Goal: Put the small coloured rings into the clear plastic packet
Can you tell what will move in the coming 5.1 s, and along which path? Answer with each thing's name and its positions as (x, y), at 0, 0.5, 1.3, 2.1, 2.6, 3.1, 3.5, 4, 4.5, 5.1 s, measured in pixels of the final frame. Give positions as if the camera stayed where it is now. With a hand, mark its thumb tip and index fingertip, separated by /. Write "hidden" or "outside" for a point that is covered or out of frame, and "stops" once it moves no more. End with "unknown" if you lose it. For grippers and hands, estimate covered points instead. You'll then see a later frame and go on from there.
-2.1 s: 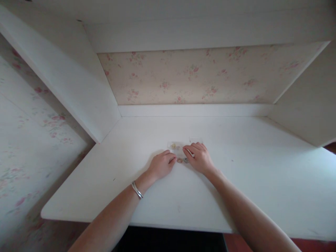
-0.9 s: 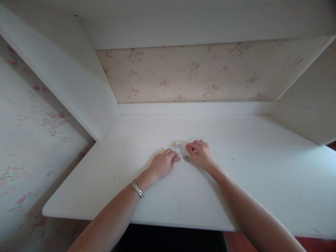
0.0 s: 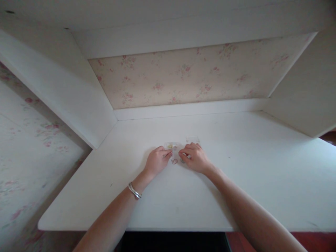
small pink ring: (175, 161) (174, 160) (172, 159) (177, 148) (177, 144) hidden hidden hidden hidden hidden
left hand: (172, 153)/(174, 152) (175, 141)/(176, 144) (168, 154)/(173, 153) (171, 159)/(174, 158) (175, 161)/(175, 162) (175, 152)/(177, 152) (177, 143)/(177, 146) (165, 151)/(167, 149) (168, 155)/(169, 151) (169, 156)/(169, 151)
right hand: (181, 153)/(180, 155) (179, 162)/(178, 164) (175, 161)/(174, 162) (179, 148)/(177, 149) (179, 143)/(178, 144) (185, 145)/(183, 146) (180, 159)/(178, 160) (178, 160)/(179, 164) (177, 160)/(178, 163) (179, 163)/(178, 165)

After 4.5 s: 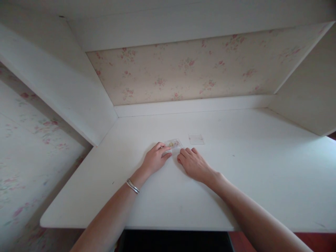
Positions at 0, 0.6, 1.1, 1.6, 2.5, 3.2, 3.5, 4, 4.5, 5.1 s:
left hand: (171, 153)/(171, 149) (172, 154)/(171, 149) (173, 156)/(174, 154) (176, 157)/(176, 154) (187, 163)/(186, 164) (184, 164)/(184, 163) (185, 163)/(183, 163) (182, 160)/(182, 159) (181, 157)/(180, 157) (179, 154)/(179, 156)
right hand: (181, 159)/(182, 162) (183, 162)/(182, 164) (189, 145)/(187, 145) (190, 140)/(188, 142) (190, 147)/(187, 149) (186, 151)/(183, 153) (186, 151)/(183, 153) (188, 153)/(185, 156) (186, 157)/(181, 157) (185, 159)/(183, 161)

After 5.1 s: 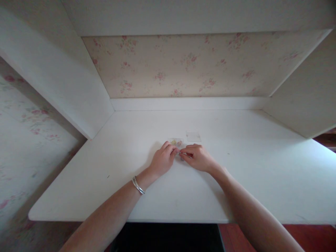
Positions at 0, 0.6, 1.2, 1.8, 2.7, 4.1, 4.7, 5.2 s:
left hand: (178, 150)/(177, 152) (172, 145)/(171, 147) (172, 145)/(172, 147) (170, 143)/(171, 146) (182, 161)/(184, 160) (179, 161)/(179, 161) (172, 150)/(173, 150) (172, 147)/(173, 148)
right hand: (183, 155)/(181, 157) (184, 154)/(181, 156) (182, 153)/(180, 153) (182, 150)/(179, 150) (187, 141)/(184, 143) (186, 144)/(184, 147) (184, 155)/(180, 155) (183, 159)/(181, 162)

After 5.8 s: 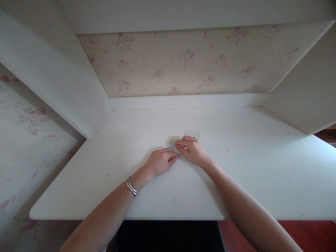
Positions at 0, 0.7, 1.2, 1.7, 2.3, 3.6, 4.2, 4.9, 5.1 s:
small dark grey ring: (179, 155) (177, 157) (170, 154) (171, 155) (174, 152) hidden hidden hidden hidden
left hand: (176, 157)/(178, 158) (176, 159)/(176, 159) (170, 150)/(171, 149) (170, 148)/(171, 148) (168, 146)/(168, 147) (190, 155)/(192, 154) (190, 157)/(189, 157) (183, 148)/(184, 147) (182, 146)/(183, 146)
right hand: (176, 145)/(174, 145) (181, 143)/(178, 143) (180, 148)/(178, 150) (174, 156)/(176, 159) (179, 156)/(178, 159) (197, 145)/(194, 147) (195, 147)/(192, 150) (194, 151)/(191, 153) (192, 156)/(188, 157)

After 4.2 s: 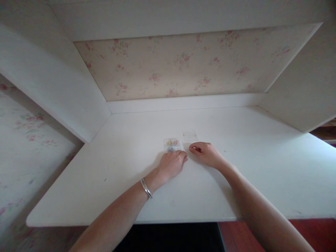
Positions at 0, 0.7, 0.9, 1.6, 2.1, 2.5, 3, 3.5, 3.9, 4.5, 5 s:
clear plastic box: (172, 145) (172, 145) (172, 145) (172, 145) (172, 147) (174, 151) (170, 152) (168, 154) (168, 156) (171, 154) (171, 154)
clear plastic lid: (190, 135) (190, 135) (190, 135) (190, 135) (190, 135) (191, 136) (186, 134) (179, 143) (172, 148) stops
small green ring: (186, 157) (186, 157) (185, 157) (187, 151) (177, 146) (175, 155) hidden hidden hidden hidden hidden
left hand: (187, 158)/(186, 159) (180, 150)/(181, 149) (179, 148)/(180, 148) (166, 145)/(166, 143) (167, 147)/(168, 144) (167, 151)/(170, 147) (170, 159)/(167, 144) (170, 160)/(166, 142) (165, 153)/(167, 144) (168, 152)/(165, 139) (170, 154)/(165, 141)
right hand: (192, 149)/(190, 152) (191, 152)/(189, 154) (189, 157)/(186, 159) (189, 152)/(188, 155) (182, 145)/(181, 146) (191, 142)/(193, 132) (187, 139)/(191, 128) (179, 151)/(184, 137) (177, 155)/(176, 148) (181, 150)/(181, 141) (180, 152)/(178, 146)

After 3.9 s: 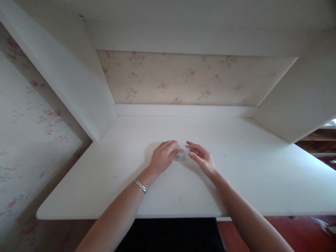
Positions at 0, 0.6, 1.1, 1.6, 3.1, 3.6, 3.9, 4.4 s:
clear plastic box: (180, 155) (183, 153) (182, 153) (181, 153) (181, 152) (193, 148) (225, 138) hidden
clear plastic lid: (182, 148) (182, 149) (180, 151) (180, 150) (181, 149) (193, 145) (225, 135) hidden
left hand: (179, 151)/(179, 144) (180, 151)/(176, 140) (180, 153)/(175, 142) (182, 161)/(177, 143) (182, 159)/(177, 143) (186, 159)/(176, 141) (181, 154)/(175, 145) (179, 154)/(176, 148)
right hand: (190, 153)/(187, 147) (191, 150)/(189, 142) (189, 152)/(186, 147) (189, 151)/(185, 147) (184, 154)/(185, 144) (193, 148)/(192, 142) (223, 137)/(229, 134) (222, 137)/(227, 132)

